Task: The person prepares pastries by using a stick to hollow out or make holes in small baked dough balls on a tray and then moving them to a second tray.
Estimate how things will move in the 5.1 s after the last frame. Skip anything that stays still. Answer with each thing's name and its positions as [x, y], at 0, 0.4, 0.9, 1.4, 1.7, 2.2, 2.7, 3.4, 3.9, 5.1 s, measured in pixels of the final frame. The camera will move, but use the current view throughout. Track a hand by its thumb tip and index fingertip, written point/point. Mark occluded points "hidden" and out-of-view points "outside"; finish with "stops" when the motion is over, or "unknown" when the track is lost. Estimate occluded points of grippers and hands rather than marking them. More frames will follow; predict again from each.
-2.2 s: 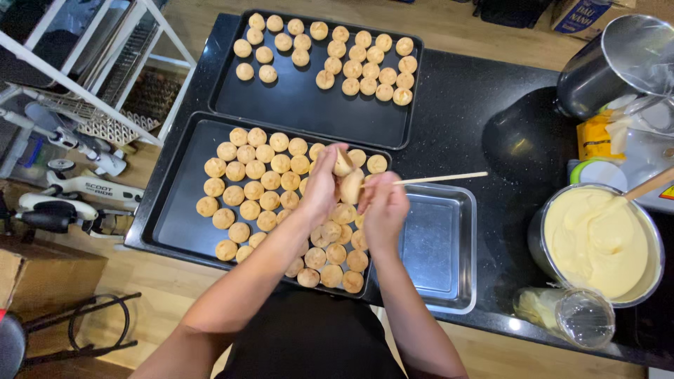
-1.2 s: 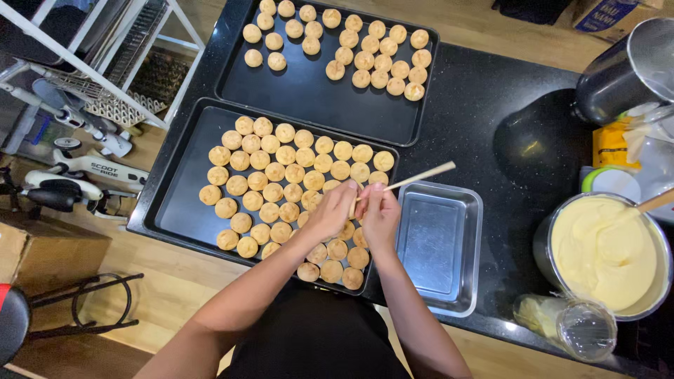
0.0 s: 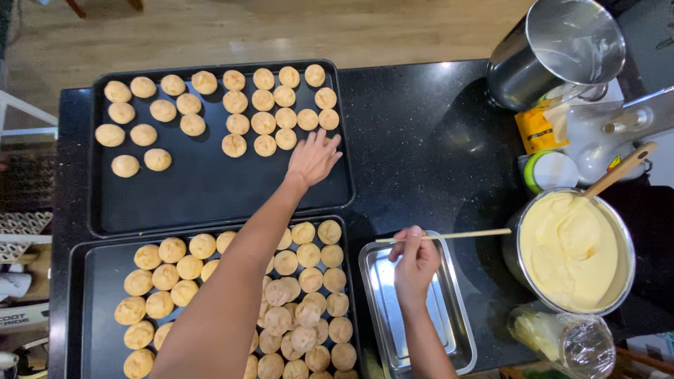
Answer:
wooden chopstick: [443, 236] [444, 215] [427, 266] [441, 244] [449, 283] [417, 291] [429, 269] [379, 249] [378, 259] [417, 226]
round golden pastry puff: [310, 142] [328, 217] [361, 348] outside [393, 344] [368, 332] [316, 294] [326, 356] [335, 352] hidden
round golden pastry puff: [329, 144] [333, 258] outside outside outside outside outside hidden hidden hidden
round golden pastry puff: [285, 139] [285, 139] [285, 139] [285, 139] [285, 139] [285, 139] [285, 139] [285, 139] [285, 139] [298, 144]
left hand: [340, 155]/[335, 141] [297, 176]/[328, 175] [328, 232]/[345, 221] [360, 255]/[370, 239] [343, 239]/[368, 237] [316, 237]/[348, 232] [297, 234]/[300, 223] [314, 263]/[329, 270] [315, 272]/[327, 277] [310, 150]/[295, 128]
right hand: [415, 229]/[396, 240] [405, 205]/[384, 214] [378, 254]/[362, 257] [397, 260]/[385, 267] [402, 277]/[388, 276] [370, 296]/[364, 304] [390, 267]/[374, 280] [346, 257]/[337, 276] [345, 263]/[335, 278] [394, 223]/[379, 237]

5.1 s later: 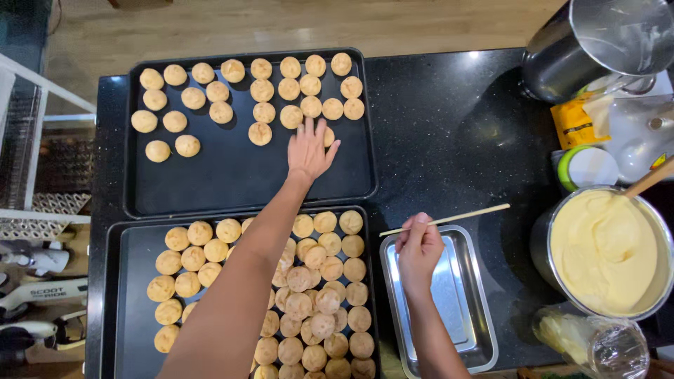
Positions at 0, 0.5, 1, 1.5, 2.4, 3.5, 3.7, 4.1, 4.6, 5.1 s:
wooden chopstick: [444, 220] [478, 186] [442, 216] [460, 219] [437, 264] [453, 232] [462, 226] [450, 219] [473, 208] [510, 251]
round golden pastry puff: hidden [354, 177] [388, 228] [379, 229] [362, 226] hidden hidden hidden hidden hidden
round golden pastry puff: [325, 137] [357, 220] [372, 254] [389, 290] [373, 279] hidden hidden hidden hidden hidden
round golden pastry puff: [311, 106] [311, 106] [311, 106] [311, 106] [311, 106] [311, 106] [311, 106] [324, 134] [347, 182] [363, 217]
round golden pastry puff: [333, 108] [333, 108] [333, 108] [333, 108] [333, 108] [333, 108] [333, 108] [338, 148] [348, 219] [365, 259]
left hand: [337, 142]/[322, 121] [335, 163]/[357, 158] [378, 214]/[390, 204] [362, 209]/[382, 204] [346, 209]/[360, 202] [347, 183]/[330, 170] [333, 137]/[324, 102] [350, 123]/[346, 103] [323, 169]/[352, 163] [337, 199]/[371, 192]
right hand: [421, 216]/[405, 230] [431, 179]/[413, 189] [405, 217]/[399, 226] [414, 222]/[401, 231] [388, 257]/[375, 264] [423, 224]/[406, 235] [431, 218]/[414, 230] [420, 215]/[405, 227] [421, 189]/[402, 197] [447, 229]/[427, 236]

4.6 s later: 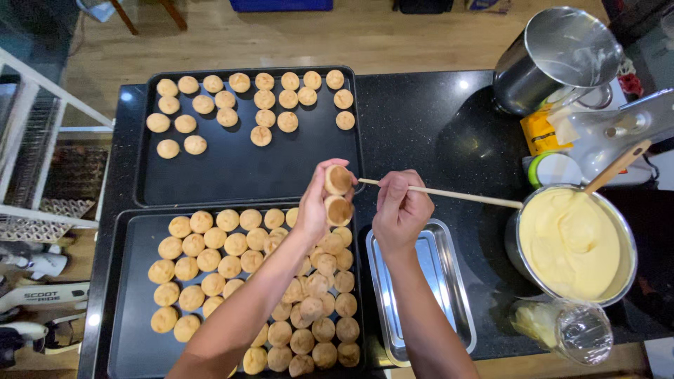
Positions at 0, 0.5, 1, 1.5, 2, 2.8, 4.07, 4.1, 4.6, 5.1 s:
wooden chopstick: [440, 193] [466, 220] [439, 191] [436, 196] [443, 231] [450, 246] [348, 213] [347, 210] [375, 174] [363, 153]
round golden pastry puff: [338, 179] [348, 198] [364, 212] [362, 214] [365, 211] [342, 206] hidden hidden hidden hidden
round golden pastry puff: [338, 211] [351, 240] [366, 255] [365, 254] [363, 251] [348, 243] hidden hidden hidden hidden
round golden pastry puff: [167, 148] [167, 148] [167, 148] [167, 148] [167, 148] [167, 148] [167, 148] [167, 148] [217, 152] [271, 156]
round golden pastry puff: [195, 144] [195, 144] [195, 144] [195, 144] [195, 144] [195, 144] [195, 144] [195, 144] [195, 144] [269, 178]
left hand: [318, 168]/[344, 164] [328, 186]/[357, 181] [353, 198]/[378, 198] [346, 202]/[370, 200] [349, 200]/[367, 200] [330, 197]/[348, 197] [272, 246]/[253, 244] [271, 246]/[252, 246] [221, 154]/[191, 135] [251, 148]/[276, 145]
right hand: [398, 177]/[383, 185] [414, 202]/[399, 210] [402, 191]/[382, 209] [394, 195]/[379, 209] [400, 216]/[385, 224] [404, 230]/[387, 242] [325, 217]/[317, 230] [323, 214]/[315, 227] [350, 175]/[341, 193] [326, 153]/[319, 169]

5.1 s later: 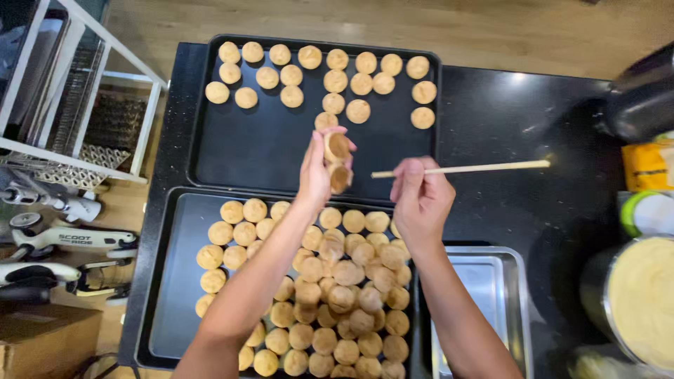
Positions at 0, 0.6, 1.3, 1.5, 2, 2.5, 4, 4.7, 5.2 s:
wooden chopstick: [460, 169] [529, 208] [553, 268] [572, 300] [427, 242] [375, 233] [412, 165] [451, 183] [552, 217]
round golden pastry puff: [336, 146] [373, 177] [424, 220] [407, 223] [373, 224] [343, 224] hidden hidden hidden
round golden pastry puff: [338, 178] [377, 215] [430, 267] [416, 267] hidden hidden hidden hidden hidden
round golden pastry puff: [217, 93] [217, 93] [217, 93] [217, 93] [217, 93] [217, 93] hidden [370, 186] [462, 245]
round golden pastry puff: [245, 98] [245, 98] [245, 98] [245, 98] [245, 98] [245, 98] [246, 86] [367, 218] [430, 262]
left hand: [314, 133]/[341, 132] [430, 213]/[439, 202] [406, 211]/[434, 209] [388, 211]/[422, 210] [357, 219]/[370, 207] [325, 216]/[343, 210] [263, 97]/[249, 73] [340, 162]/[376, 155] [418, 200]/[451, 202]
right hand: [413, 162]/[399, 177] [475, 220]/[460, 227] [513, 255]/[481, 256] [517, 282]/[487, 288] [387, 252]/[385, 255] [346, 250]/[345, 249] [381, 166]/[370, 182] [391, 175]/[386, 184] [501, 207]/[471, 218]

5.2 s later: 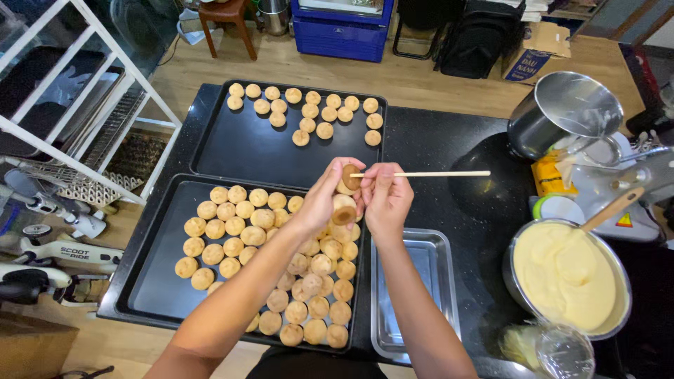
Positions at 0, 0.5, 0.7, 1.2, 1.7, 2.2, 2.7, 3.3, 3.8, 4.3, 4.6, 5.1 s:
wooden chopstick: [419, 174] [419, 194] [404, 176] [438, 225] [385, 198] [365, 226] [345, 198] [372, 164] [349, 136] [355, 121] [399, 140] [409, 151]
round golden pastry puff: [350, 178] [359, 197] [351, 196] [333, 194] [325, 200] [303, 213] hidden hidden hidden hidden hidden hidden
round golden pastry puff: [343, 210] [349, 227] [352, 235] [336, 218] [332, 227] [313, 237] hidden hidden hidden hidden hidden hidden
round golden pastry puff: [262, 106] [262, 106] [262, 106] [262, 106] [262, 106] [262, 106] [262, 106] [274, 114] [284, 121] [305, 138] [339, 156] [351, 178]
round golden pastry puff: [279, 106] [279, 106] [279, 106] [279, 106] [279, 106] [279, 106] [279, 106] [279, 106] [281, 134] [300, 164] [337, 180] [348, 206]
left hand: [334, 163]/[360, 170] [347, 178]/[366, 184] [358, 193]/[365, 197] [314, 182]/[340, 183] [311, 189]/[331, 189] [291, 210]/[307, 206] [255, 236]/[238, 232] [276, 118]/[282, 95] [278, 111]/[286, 110] [289, 125]/[314, 123] [335, 150]/[349, 146] [341, 164]/[360, 165]
right hand: [386, 167]/[369, 176] [383, 184]/[370, 194] [375, 185]/[371, 197] [386, 209]/[375, 218] [350, 205]/[343, 217] [333, 225]/[324, 235] [323, 198]/[315, 210] [350, 160]/[341, 173] [327, 134]/[320, 147] [315, 121]/[312, 134] [357, 147]/[351, 158] [372, 155]/[361, 170]

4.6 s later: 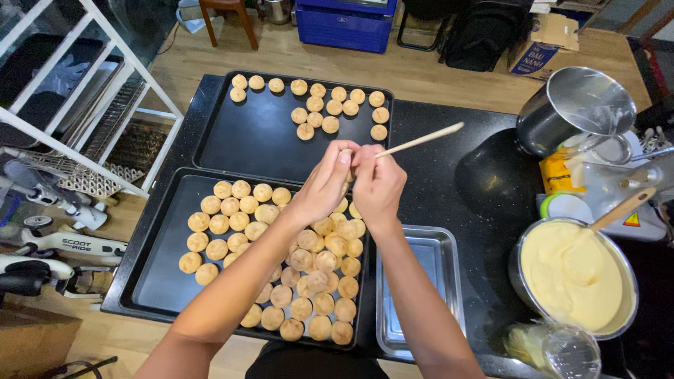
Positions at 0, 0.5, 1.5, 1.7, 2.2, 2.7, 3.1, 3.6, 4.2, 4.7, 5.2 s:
wooden chopstick: [409, 144] [419, 155] [395, 188] [392, 219] [366, 193] [347, 165] [355, 133] [349, 131] [360, 121] [427, 180] [435, 168]
round golden pastry puff: [347, 160] [359, 182] [338, 196] [334, 198] [320, 206] hidden hidden hidden hidden hidden hidden
round golden pastry puff: [345, 185] [355, 210] [345, 221] [340, 222] hidden hidden hidden hidden hidden hidden hidden
round golden pastry puff: [239, 81] [239, 81] [239, 81] [239, 81] [239, 81] [239, 81] [239, 79] [262, 99] [310, 141] [378, 182] [378, 203]
round golden pastry puff: [238, 95] [238, 95] [238, 95] [238, 95] [238, 95] [238, 95] [251, 108] [272, 130] [309, 170] [374, 217] [375, 234]
left hand: [344, 154]/[357, 150] [348, 167]/[367, 168] [320, 186]/[335, 181] [316, 187]/[333, 183] [307, 194]/[318, 188] [263, 196]/[248, 191] [253, 100]/[235, 73] [270, 98]/[265, 91] [297, 131]/[323, 126] [372, 185]/[380, 173] [377, 199]/[388, 192]
right hand: [366, 151]/[359, 162] [380, 159]/[369, 174] [359, 202]/[352, 212] [354, 212]/[349, 218] [336, 207]/[331, 223] [324, 166]/[316, 180] [333, 133]/[325, 148] [329, 131]/[320, 144] [319, 123]/[315, 135] [391, 177]/[385, 182] [396, 182]/[392, 200]

